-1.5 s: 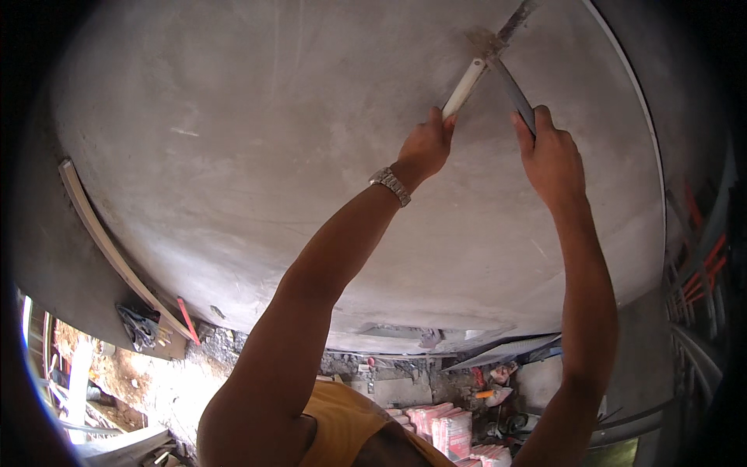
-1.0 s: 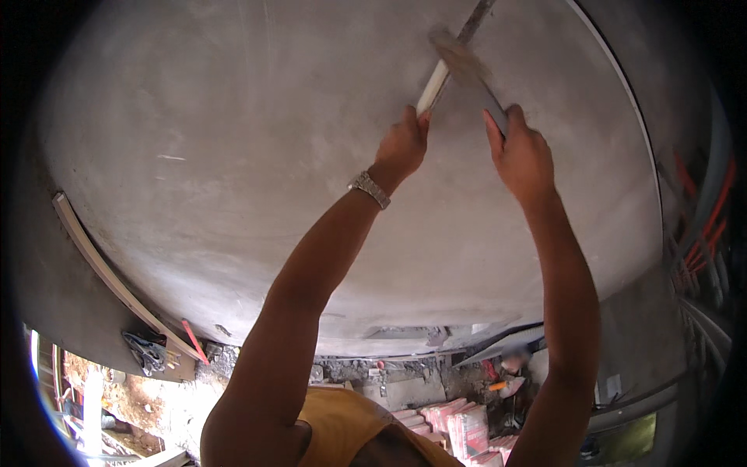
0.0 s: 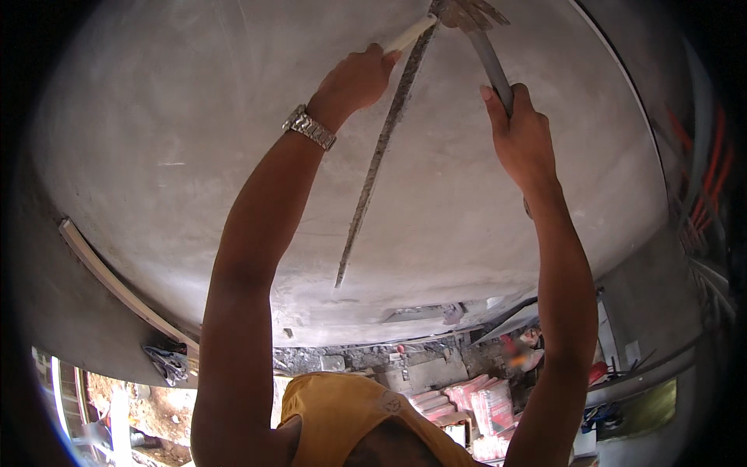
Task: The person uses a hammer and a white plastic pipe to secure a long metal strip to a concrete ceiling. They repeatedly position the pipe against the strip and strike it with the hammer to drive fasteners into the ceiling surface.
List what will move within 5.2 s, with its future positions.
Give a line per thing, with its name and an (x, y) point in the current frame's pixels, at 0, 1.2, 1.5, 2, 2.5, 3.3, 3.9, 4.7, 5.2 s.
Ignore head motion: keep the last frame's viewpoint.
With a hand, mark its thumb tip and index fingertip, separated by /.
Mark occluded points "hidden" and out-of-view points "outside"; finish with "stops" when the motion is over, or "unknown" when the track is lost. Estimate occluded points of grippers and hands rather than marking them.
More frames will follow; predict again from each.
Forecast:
claw hammer with gray and black handle: (503, 90) (466, 63) (507, 78) (481, 64) (484, 53) (531, 79) (472, 57) (467, 47) (477, 92)
short white plastic pipe with a nail: (399, 44) (401, 41) (406, 28) (411, 39) (404, 37) stops
left hand: (397, 54)/(376, 64) (397, 53)/(374, 59) (398, 38)/(374, 47) (400, 52)/(377, 55) (397, 50)/(373, 55) (395, 43)/(368, 51) stops
right hand: (485, 91)/(505, 111) (452, 58)/(465, 82) (491, 66)/(491, 93) (472, 60)/(481, 76) (474, 48)/(476, 71) (516, 64)/(513, 86) (468, 46)/(472, 66) (458, 42)/(459, 64) (467, 86)/(468, 107)

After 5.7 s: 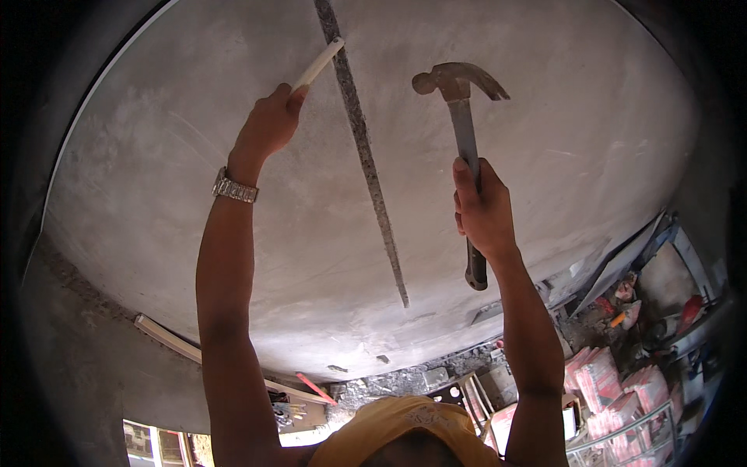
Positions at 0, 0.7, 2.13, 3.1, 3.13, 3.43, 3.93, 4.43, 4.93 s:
claw hammer with gray and black handle: (469, 158) (396, 105) (383, 66) hidden hidden hidden hidden hidden hidden
short white plastic pipe with a nail: (310, 74) (317, 84) (319, 76) (362, 372) (361, 376) (356, 409) (405, 353) (377, 295) (319, 78)
left hand: (305, 91)/(292, 103) (309, 102)/(291, 108) (313, 92)/(299, 107) (353, 383)/(354, 379) (355, 398)/(355, 398) (355, 412)/(353, 411) (402, 362)/(397, 369) (374, 310)/(372, 312) (315, 106)/(317, 117)
right hand: (456, 160)/(459, 186) (374, 96)/(379, 116) (362, 71)/(381, 87) (476, 407)/(483, 407) (480, 411)/(486, 412) (491, 411)/(496, 415) (487, 404)/(493, 408) (486, 403)/(492, 408) (482, 406)/(488, 411)

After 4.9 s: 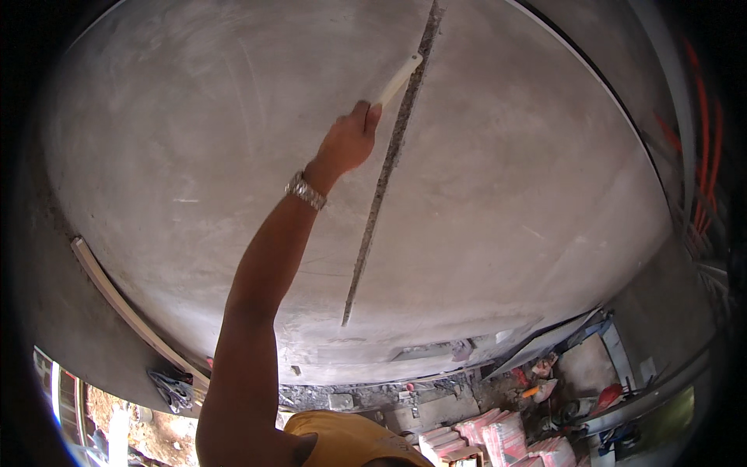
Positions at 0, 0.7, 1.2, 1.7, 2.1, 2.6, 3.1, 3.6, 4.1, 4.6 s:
claw hammer with gray and black handle: hidden (496, 312) (499, 85) (458, 91) (463, 84) (466, 64) (474, 70) (486, 112) (491, 82) (467, 98)
short white plastic pipe with a nail: (391, 89) (401, 82) (404, 78) (399, 73) (401, 69) (401, 60) (410, 66) (406, 68) (400, 78) (408, 76)
left hand: (377, 111)/(368, 120) (391, 100)/(379, 102) (395, 94)/(380, 98) (393, 87)/(377, 93) (393, 82)/(376, 90) (393, 74)/(376, 78) (399, 75)/(379, 84) (395, 80)/(376, 87) (392, 93)/(373, 98) (400, 94)/(380, 97)
right hand: (404, 435)/(408, 442) (480, 341)/(480, 345) (476, 121)/(484, 135) (458, 98)/(468, 133) (459, 94)/(464, 128) (459, 76)/(458, 106) (461, 77)/(462, 106) (484, 125)/(479, 154) (477, 103)/(472, 126) (457, 109)/(456, 131)

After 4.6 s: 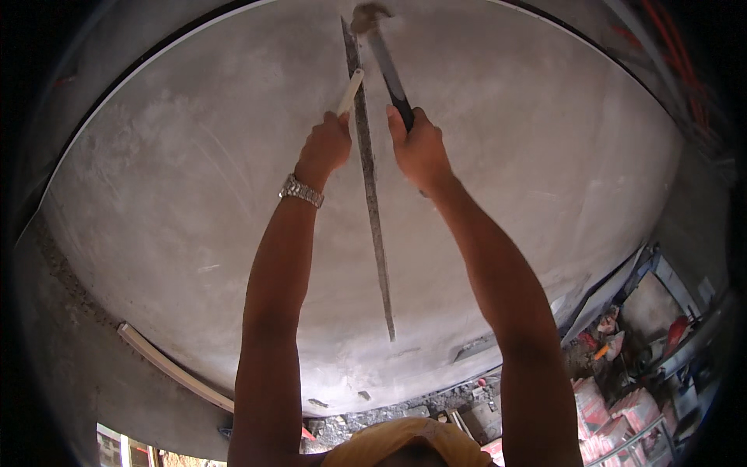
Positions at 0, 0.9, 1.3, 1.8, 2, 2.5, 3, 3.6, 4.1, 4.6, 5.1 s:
claw hammer with gray and black handle: (398, 97) (408, 96) (399, 70) (392, 93) (383, 90) (394, 97) (413, 87) (392, 93) (390, 82) (393, 73) (420, 170)
short white plastic pipe with a nail: (348, 98) (334, 97) (341, 103) (343, 101) (341, 102) (344, 98) (340, 93) (347, 95) (347, 93) (345, 96) (342, 113)
left hand: (346, 117)/(333, 127) (329, 112)/(321, 123) (340, 120)/(333, 131) (341, 116)/(332, 128) (338, 114)/(330, 128) (343, 108)/(333, 122) (338, 101)/(329, 122) (344, 108)/(337, 123) (351, 108)/(340, 119) (343, 112)/(337, 126) (343, 129)/(334, 138)
right hand: (390, 112)/(404, 130) (403, 112)/(420, 140) (392, 97)/(411, 121) (384, 109)/(404, 128) (378, 101)/(398, 121) (386, 100)/(405, 126) (405, 102)/(422, 128) (382, 95)/(406, 120) (382, 98)/(407, 120) (382, 82)/(404, 114) (421, 202)/(435, 212)

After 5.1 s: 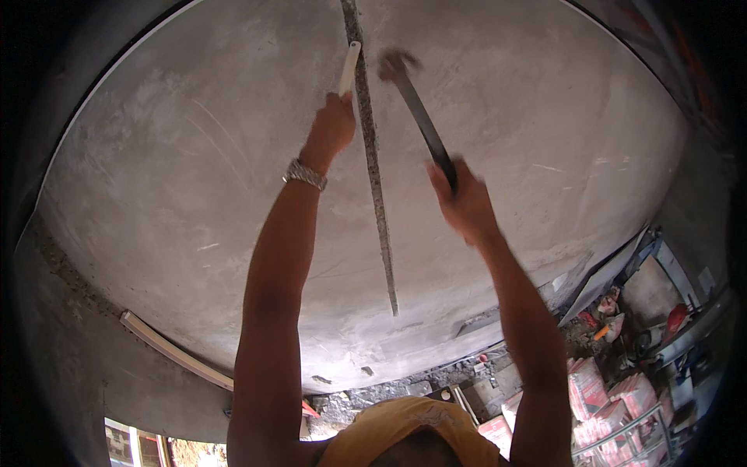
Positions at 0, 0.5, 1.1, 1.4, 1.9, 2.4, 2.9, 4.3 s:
claw hammer with gray and black handle: (431, 138) hidden hidden hidden (434, 326) (388, 302) (267, 89) (275, 99)
short white plastic pipe with a nail: (347, 79) (380, 310) (361, 358) (403, 350) (444, 290) (409, 264) (380, 107) (370, 85)
left hand: (348, 96)/(339, 106) (375, 327)/(367, 328) (363, 369)/(359, 374) (410, 364)/(396, 360) (435, 307)/(438, 310) (381, 260)/(396, 274) (276, 50)/(257, 66) (287, 46)/(267, 58)
right hand: (432, 170)/(446, 182) (475, 423)/(480, 427) (474, 394)/(477, 398) (467, 393)/(471, 397) (457, 340)/(447, 354) (409, 272)/(411, 265) (375, 108)/(387, 100) (375, 112)/(372, 92)

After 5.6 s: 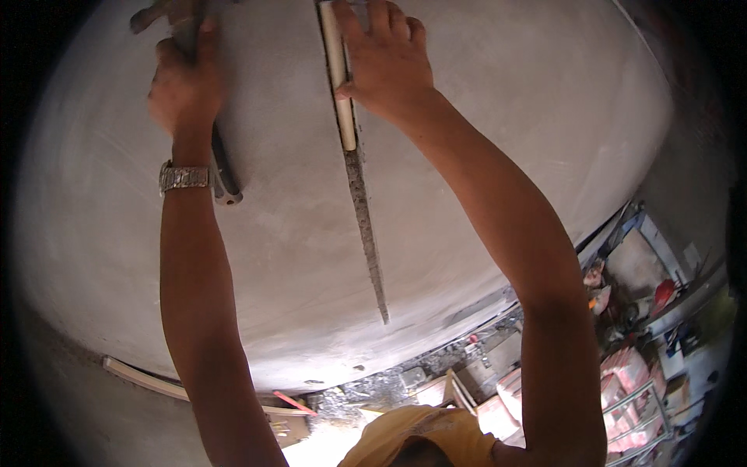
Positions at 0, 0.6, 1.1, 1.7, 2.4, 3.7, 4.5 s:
claw hammer with gray and black handle: (204, 99) (200, 93) (203, 91) (202, 94) (196, 105) (404, 368) (469, 345)
short white plastic pipe with a nail: (340, 76) (339, 77) (340, 77) (370, 131) (458, 389) (422, 331) (363, 304)
left hand: (217, 23)/(175, 48) (215, 24)/(178, 52) (219, 23)/(181, 54) (218, 25)/(182, 55) (211, 30)/(176, 58) (419, 337)/(412, 332) (359, 325)/(354, 304)
right hand: (340, 77)/outside (344, 72)/outside (341, 75)/(345, 2) (385, 55)/(386, 47) (452, 391)/(456, 391) (408, 402)/(417, 356) (455, 370)/(456, 372)

